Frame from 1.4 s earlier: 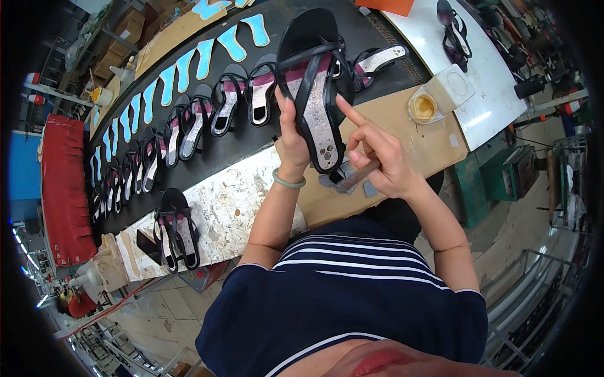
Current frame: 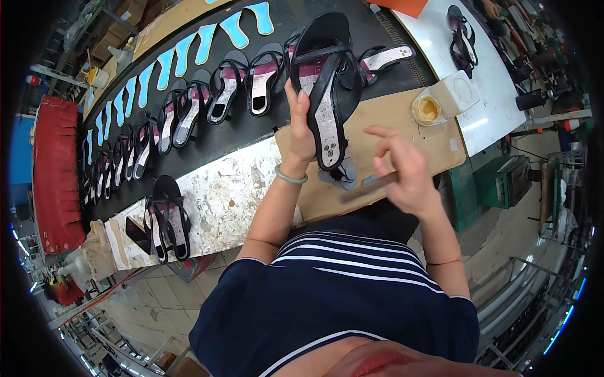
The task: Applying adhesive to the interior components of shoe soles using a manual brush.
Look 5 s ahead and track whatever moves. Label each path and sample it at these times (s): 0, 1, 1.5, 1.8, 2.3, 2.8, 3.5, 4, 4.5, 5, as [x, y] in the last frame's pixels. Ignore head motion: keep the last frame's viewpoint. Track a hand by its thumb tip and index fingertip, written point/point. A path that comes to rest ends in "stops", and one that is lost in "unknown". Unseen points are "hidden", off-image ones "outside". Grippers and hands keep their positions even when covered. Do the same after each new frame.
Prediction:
black strappy sandal: [324, 91] [334, 91] [256, 84] [215, 101] [278, 98] [280, 92] [286, 87] [322, 86] [327, 88] [326, 89]
long-handled glue brush: [376, 186] [348, 179] [399, 141] [402, 132] [436, 128] [474, 124] [489, 135] [416, 125] [392, 118] [391, 110]
left hand: [304, 93]/[307, 72] [310, 98]/[319, 78] [230, 90]/[236, 70] [190, 112]/[203, 94] [243, 88]/[270, 77] [249, 92]/[279, 76] [254, 88]/[284, 81] [279, 83]/[320, 77] [290, 83]/[319, 66] [286, 83]/[318, 69]
right hand: [376, 159]/[381, 153] [350, 161]/[352, 116] [412, 145]/[405, 122] [410, 142]/[401, 126] [512, 142]/[498, 131] [451, 113]/[451, 113] [474, 115]/[469, 118] [407, 112]/[393, 99] [370, 95]/[370, 84] [360, 90]/[359, 82]

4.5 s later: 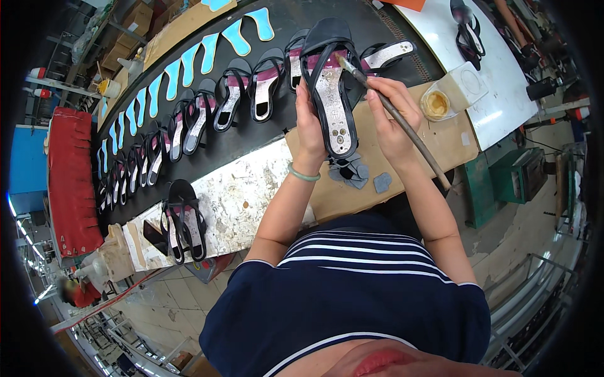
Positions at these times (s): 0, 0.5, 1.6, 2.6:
black strappy sandal: [331, 90] [331, 91] [329, 96] [309, 83]
long-handled glue brush: [394, 115] [393, 107] [403, 96] [390, 149]
left hand: [295, 86]/[322, 69] [291, 86]/[322, 72] [284, 88]/[319, 73] [267, 78]/[299, 61]
right hand: [371, 93]/[371, 82] [362, 89]/[360, 81] [368, 89]/[362, 84] [365, 140]/[363, 133]

